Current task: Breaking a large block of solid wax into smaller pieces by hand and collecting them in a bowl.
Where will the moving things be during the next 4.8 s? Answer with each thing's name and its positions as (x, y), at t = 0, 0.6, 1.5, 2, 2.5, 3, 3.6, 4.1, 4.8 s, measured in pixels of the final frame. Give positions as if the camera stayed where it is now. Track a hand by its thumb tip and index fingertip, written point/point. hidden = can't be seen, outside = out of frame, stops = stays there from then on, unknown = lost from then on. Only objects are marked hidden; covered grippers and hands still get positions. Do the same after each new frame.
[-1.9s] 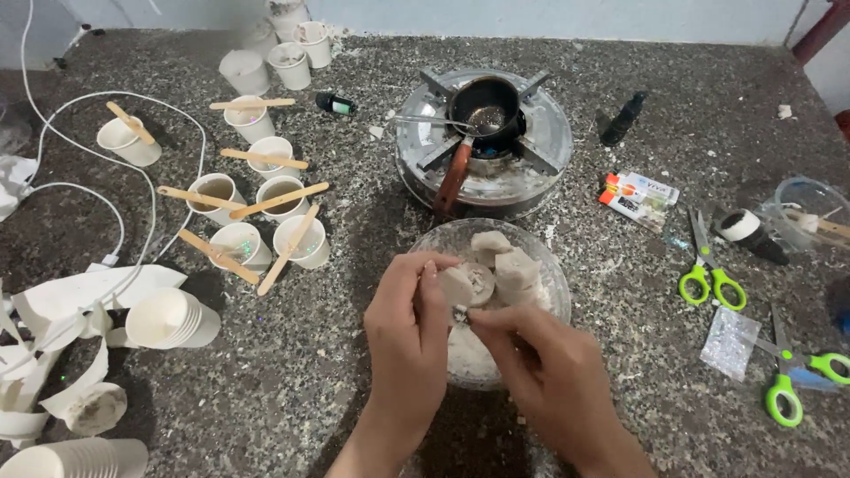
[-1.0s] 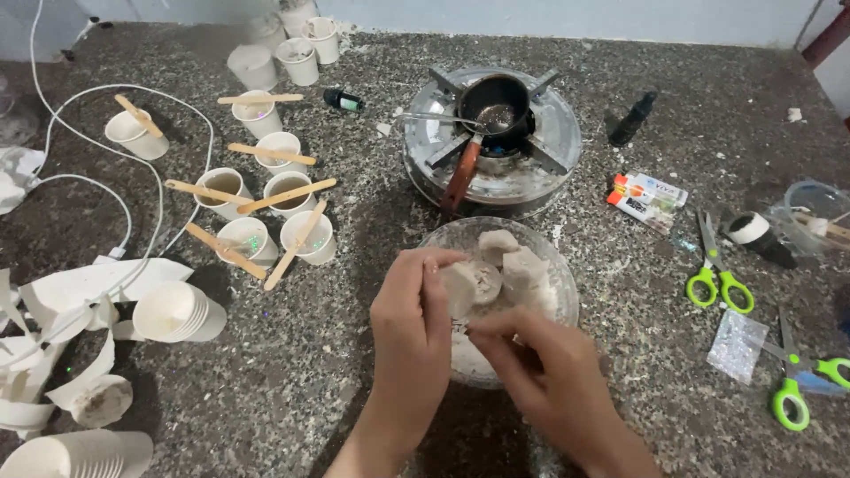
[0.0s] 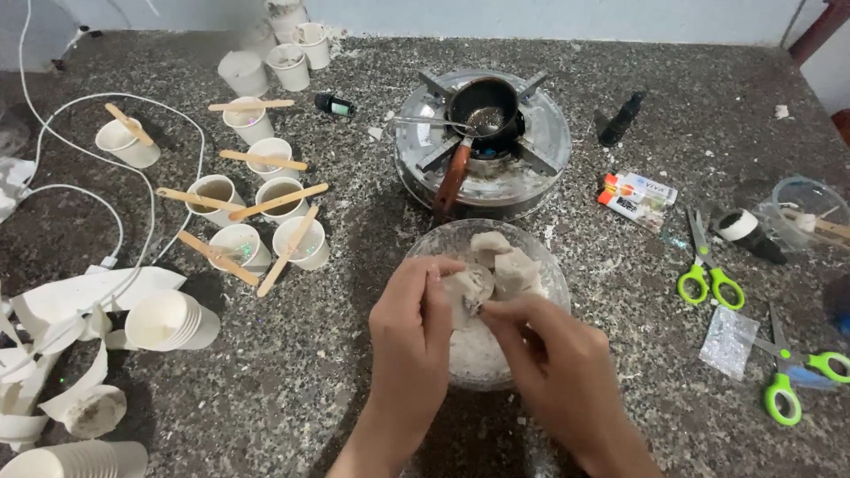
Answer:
grayish-white wax chunk: (460, 295) (448, 275) (458, 299) (461, 298) (452, 292) (460, 306) stops
small metal blade: (474, 307) (481, 298) (468, 323) (482, 297) (464, 317) (471, 313) (464, 322) (463, 321) (467, 309)
left hand: (434, 275)/(467, 270) (436, 257)/(449, 256) (450, 265)/(477, 282) (450, 265)/(476, 288) (430, 266)/(460, 268) (443, 287)/(469, 295) (439, 288)/(466, 299) (435, 294)/(463, 301) (436, 297)/(458, 306)
right hand: (488, 326)/(482, 318) (498, 319)/(490, 309) (484, 334)/(477, 288) (498, 315)/(477, 281) (485, 337)/(471, 324) (490, 333)/(483, 331) (485, 342)/(476, 332) (486, 339)/(478, 333) (492, 327)/(478, 324)

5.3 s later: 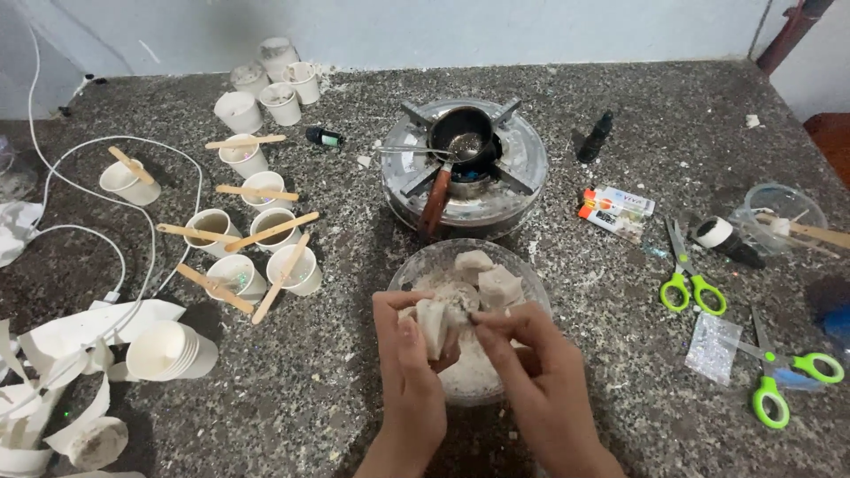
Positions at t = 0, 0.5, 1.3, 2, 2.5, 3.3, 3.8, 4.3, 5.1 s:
grayish-white wax chunk: (437, 325) (441, 325) (426, 293) (431, 297) (433, 298) (433, 300) (417, 280) (426, 291) (425, 294)
small metal blade: (467, 317) (444, 347) (453, 313) (431, 327) (438, 322) (441, 322) (461, 303) (456, 302) (451, 313)
left hand: (408, 314)/(433, 307) (415, 318)/(444, 317) (433, 284)/(438, 278) (401, 284)/(444, 284) (401, 284)/(448, 285) (403, 286)/(448, 290) (411, 266)/(424, 264) (411, 271)/(438, 275) (410, 276)/(434, 279)
right hand: (485, 333)/(475, 329) (463, 363)/(456, 352) (468, 328)/(461, 316) (452, 343)/(450, 337) (456, 341)/(454, 332) (461, 338)/(455, 331) (477, 314)/(470, 323) (473, 323)/(465, 303) (468, 331)/(461, 317)

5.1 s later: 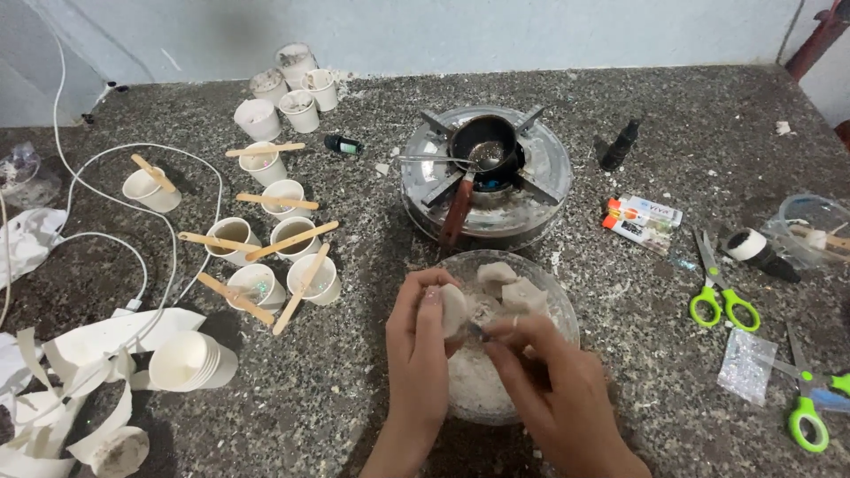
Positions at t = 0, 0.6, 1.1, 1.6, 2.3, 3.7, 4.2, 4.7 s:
grayish-white wax chunk: (450, 311) (457, 320) (465, 329) (452, 321) (459, 330) (457, 313) (458, 323) (450, 323)
small metal blade: (477, 331) (470, 335) (487, 327) (464, 345) (474, 337) (472, 335) (478, 331) (463, 345)
left hand: (435, 293)/(459, 296) (443, 298)/(465, 308) (457, 301)/(479, 317) (437, 295)/(462, 311) (450, 300)/(469, 317) (438, 310)/(453, 292) (434, 306)/(464, 314) (420, 302)/(455, 307)
right hand: (495, 350)/(487, 334) (491, 351)/(486, 346) (497, 340)/(494, 340) (485, 360)/(478, 354) (492, 351)/(486, 349) (494, 352)/(480, 342) (499, 348)/(485, 338) (486, 360)/(472, 351)

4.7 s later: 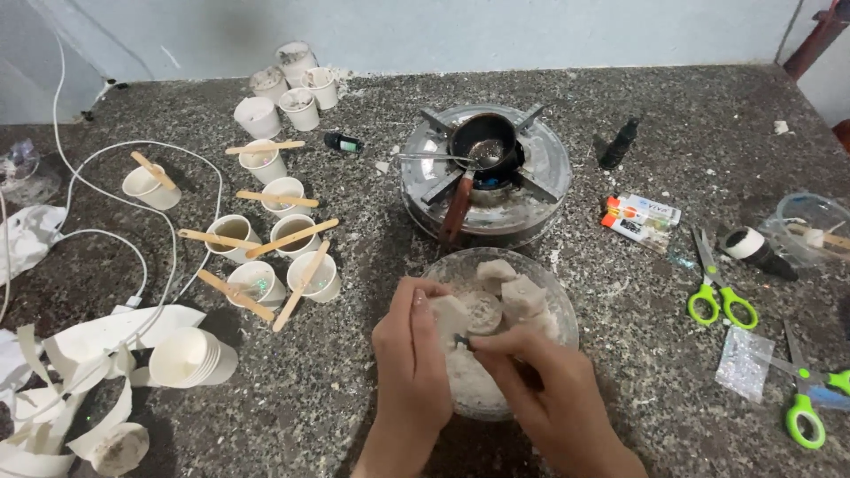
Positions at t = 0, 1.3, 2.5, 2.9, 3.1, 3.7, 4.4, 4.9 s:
small metal blade: (462, 341) (472, 331) (483, 324) (459, 352) (457, 350) (455, 356) (456, 353) (468, 334)
left hand: (420, 298)/(454, 304) (435, 297)/(466, 312) (436, 302)/(470, 318) (417, 297)/(454, 306) (418, 300)/(452, 309) (416, 303)/(452, 308) (414, 305)/(447, 311) (423, 303)/(457, 314)
right hand: (485, 356)/(471, 347) (494, 347)/(482, 342) (499, 344)/(492, 343) (482, 363)/(470, 357) (481, 362)/(472, 358) (479, 369)/(472, 365) (479, 365)/(471, 363) (491, 351)/(483, 346)

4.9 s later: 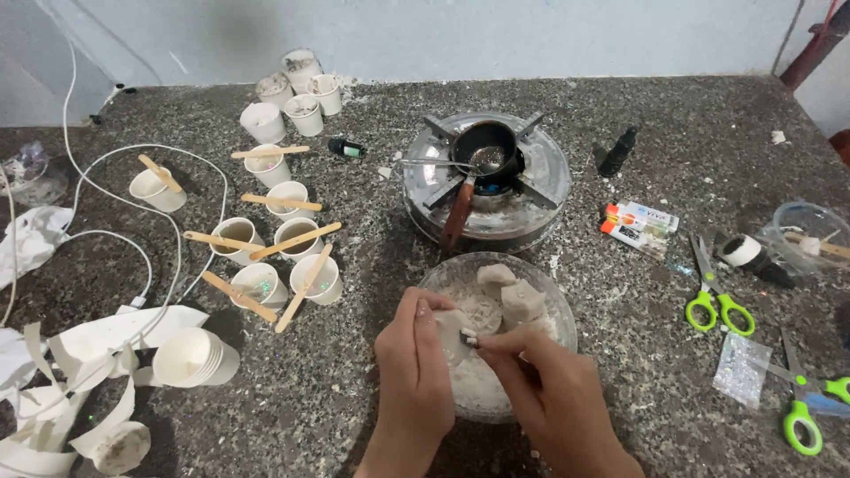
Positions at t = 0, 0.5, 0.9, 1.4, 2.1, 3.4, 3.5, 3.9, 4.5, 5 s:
grayish-white wax chunk: (450, 333) (457, 336) (448, 330) (451, 333) (457, 334) (446, 332) (447, 333) (472, 356) (447, 334) (461, 344)
small metal blade: (467, 337) (486, 336) (459, 350) (471, 338) (475, 345) (448, 363) (455, 354) (511, 303) (453, 355) (510, 314)
left hand: (424, 306)/(457, 317) (428, 309)/(464, 319) (417, 306)/(450, 311) (427, 307)/(461, 317) (431, 311)/(465, 319) (416, 311)/(446, 313) (421, 315)/(449, 316) (449, 324)/(483, 336) (418, 314)/(451, 317) (430, 313)/(468, 331)
right hand: (490, 354)/(482, 349) (502, 348)/(499, 347) (482, 365)/(475, 362) (493, 353)/(486, 350) (489, 360)/(485, 358) (469, 373)/(468, 376) (474, 367)/(475, 369) (531, 326)/(529, 320) (475, 368)/(478, 372) (521, 327)/(523, 328)

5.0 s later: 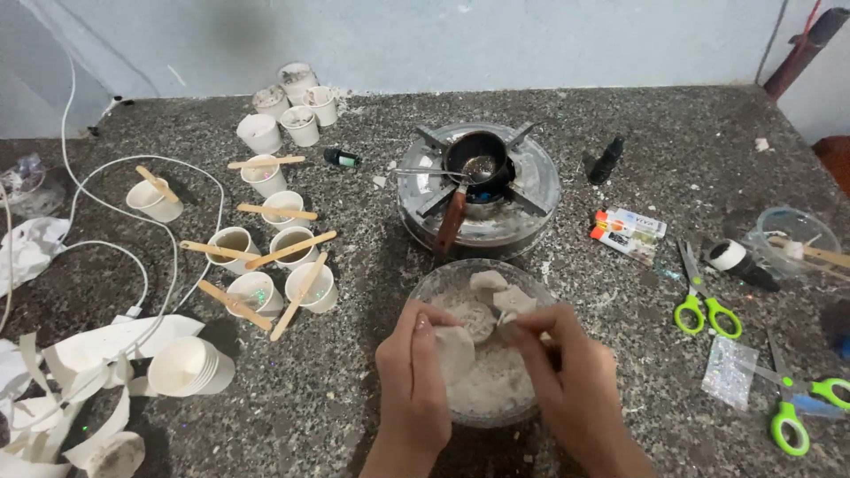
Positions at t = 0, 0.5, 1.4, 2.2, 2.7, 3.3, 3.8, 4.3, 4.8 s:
grayish-white wax chunk: (453, 349) (438, 340) (441, 346) (437, 327) (441, 332) (443, 344) (440, 343) (443, 341) (449, 343)
small metal blade: (501, 320) (441, 367) (451, 362) (475, 339) (469, 347) (467, 344) (464, 344) (467, 342) (473, 338)
left hand: (422, 319)/(459, 336) (407, 319)/(440, 327) (412, 323)/(447, 330) (411, 307)/(439, 312) (433, 308)/(455, 312) (431, 315)/(448, 325) (427, 309)/(441, 324) (425, 308)/(444, 322) (430, 312)/(449, 325)
right hand: (512, 332)/(514, 333) (462, 378)/(467, 383) (468, 376)/(474, 375) (486, 346)/(486, 353) (485, 361)/(481, 334) (482, 358)/(459, 327) (479, 360)/(457, 336) (477, 358)/(456, 333) (487, 351)/(465, 340)

